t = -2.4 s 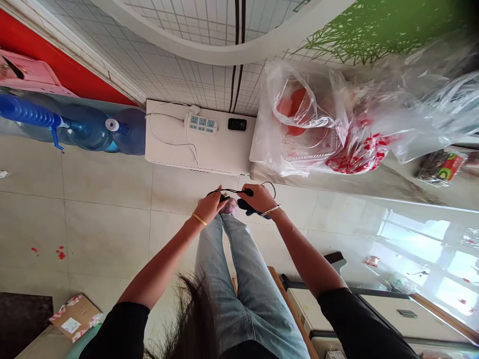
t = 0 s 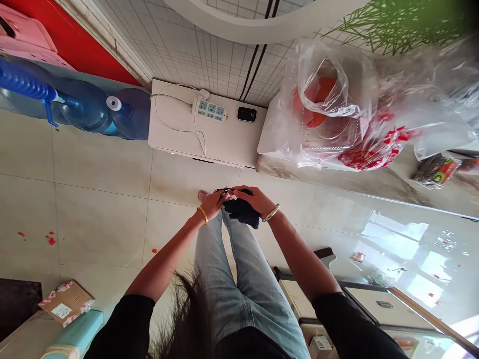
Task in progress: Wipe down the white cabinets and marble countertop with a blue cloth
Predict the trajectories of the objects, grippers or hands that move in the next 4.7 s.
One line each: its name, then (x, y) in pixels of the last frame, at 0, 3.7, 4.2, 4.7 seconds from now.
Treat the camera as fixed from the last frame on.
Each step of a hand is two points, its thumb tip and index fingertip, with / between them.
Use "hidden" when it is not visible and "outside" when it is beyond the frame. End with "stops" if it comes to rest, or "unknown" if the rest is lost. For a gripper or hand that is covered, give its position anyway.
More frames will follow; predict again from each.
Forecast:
dark blue cloth: (242, 212) hidden (205, 171) (206, 171)
black cable: (226, 193) (210, 162) (171, 164) (193, 169)
left hand: (230, 193)/(230, 198) (210, 159)/(212, 158) (183, 157)/(180, 162) (193, 161)/(195, 166)

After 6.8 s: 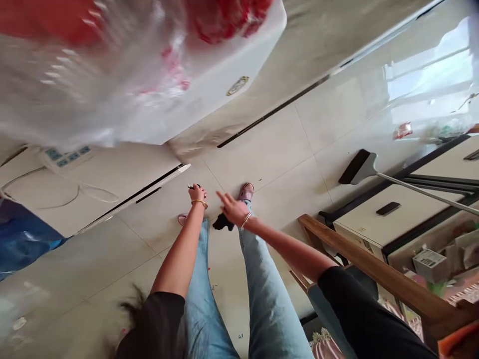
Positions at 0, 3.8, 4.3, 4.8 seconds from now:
dark blue cloth: (223, 221) hidden (149, 153) (150, 152)
white charger with cable: hidden (44, 145) (26, 163) (46, 169)
left hand: (198, 179)/(198, 186) (60, 147)/(43, 141) (45, 168)/(28, 152) (56, 176)/(54, 162)

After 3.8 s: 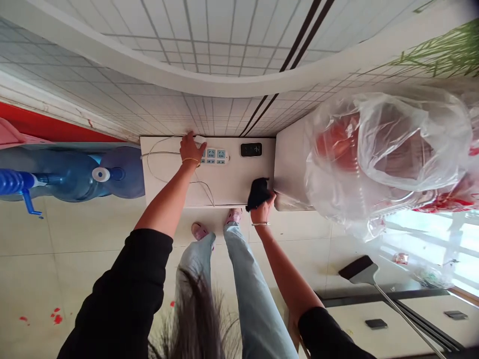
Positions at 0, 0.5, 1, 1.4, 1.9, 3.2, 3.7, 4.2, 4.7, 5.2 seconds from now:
white charger with cable: (198, 141) (189, 150) (192, 158) (195, 152) (194, 151) (201, 151) (198, 148) (200, 149) (204, 151) (203, 153)
left hand: (203, 146)/(195, 135) (191, 156)/(191, 141) (190, 164)/(196, 154) (192, 159)/(199, 148) (201, 157)/(196, 147) (207, 149)/(206, 146) (206, 154)/(203, 149) (205, 152)/(207, 151) (201, 156)/(205, 161) (198, 156)/(203, 161)

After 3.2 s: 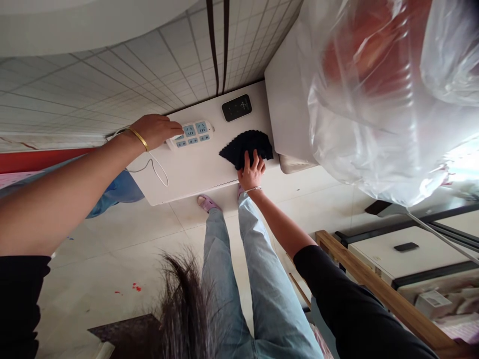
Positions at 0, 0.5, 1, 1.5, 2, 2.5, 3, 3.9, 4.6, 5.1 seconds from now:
left hand: (179, 130)/(177, 126) (180, 136)/(178, 130) (179, 134)/(182, 131) (177, 141)/(184, 145) (174, 142)/(184, 144) (175, 139)/(180, 137) (179, 141)/(181, 137) (182, 142)/(185, 139) (177, 137)/(174, 135) (176, 139)/(178, 135)
right hand: (243, 169)/(246, 152) (243, 169)/(246, 152) (242, 169)/(246, 152) (242, 169)/(246, 152) (242, 169)/(246, 152) (242, 169)/(246, 152) (242, 169)/(246, 152) (193, 143)/(195, 131) (181, 135)/(181, 134) (183, 136)/(183, 135)

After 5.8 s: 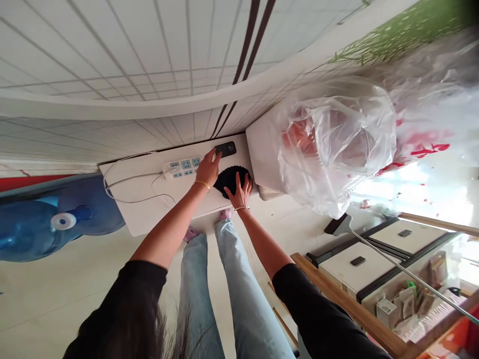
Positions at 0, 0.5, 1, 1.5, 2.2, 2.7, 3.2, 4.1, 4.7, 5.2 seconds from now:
dark blue cloth: (233, 181) (237, 189) (239, 162) (211, 158) (216, 174) (220, 165) (218, 151) (236, 147) (248, 190) (213, 206)
small black phone-like device: (225, 150) (221, 166) (205, 192) (195, 200) stops
left hand: (216, 167)/(222, 155) (229, 175)/(219, 167) (213, 193)/(204, 191) (202, 198)/(197, 197) stops
right hand: (227, 186)/(238, 173) (232, 193)/(238, 183) (233, 162)/(240, 152) (204, 164)/(204, 151) (209, 179)/(206, 166) (216, 167)/(213, 155) (214, 157)/(215, 145) (232, 150)/(239, 139) (241, 194)/(249, 186) (202, 213)/(207, 203)

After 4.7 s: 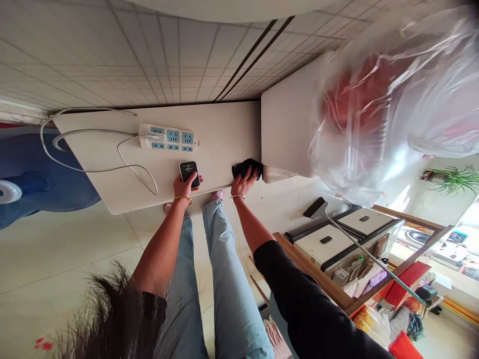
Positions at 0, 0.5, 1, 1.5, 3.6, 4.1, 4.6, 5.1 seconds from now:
dark blue cloth: (248, 170) (208, 185) (239, 174) (219, 179) hidden hidden hidden (216, 154)
small black phone-like device: (189, 174) (190, 174) (189, 172) (174, 176) (251, 135) (249, 120) (253, 122) (253, 122)
left hand: (197, 172)/(193, 173) (196, 172)/(192, 172) (197, 171)/(193, 172) (182, 176)/(177, 174) (229, 155)/(211, 142) (255, 119)/(246, 120) (194, 146)/(197, 141) (142, 157)/(136, 117)
right hand: (241, 174)/(251, 165) (196, 192)/(201, 181) (233, 179)/(241, 170) (214, 184)/(221, 171) unknown

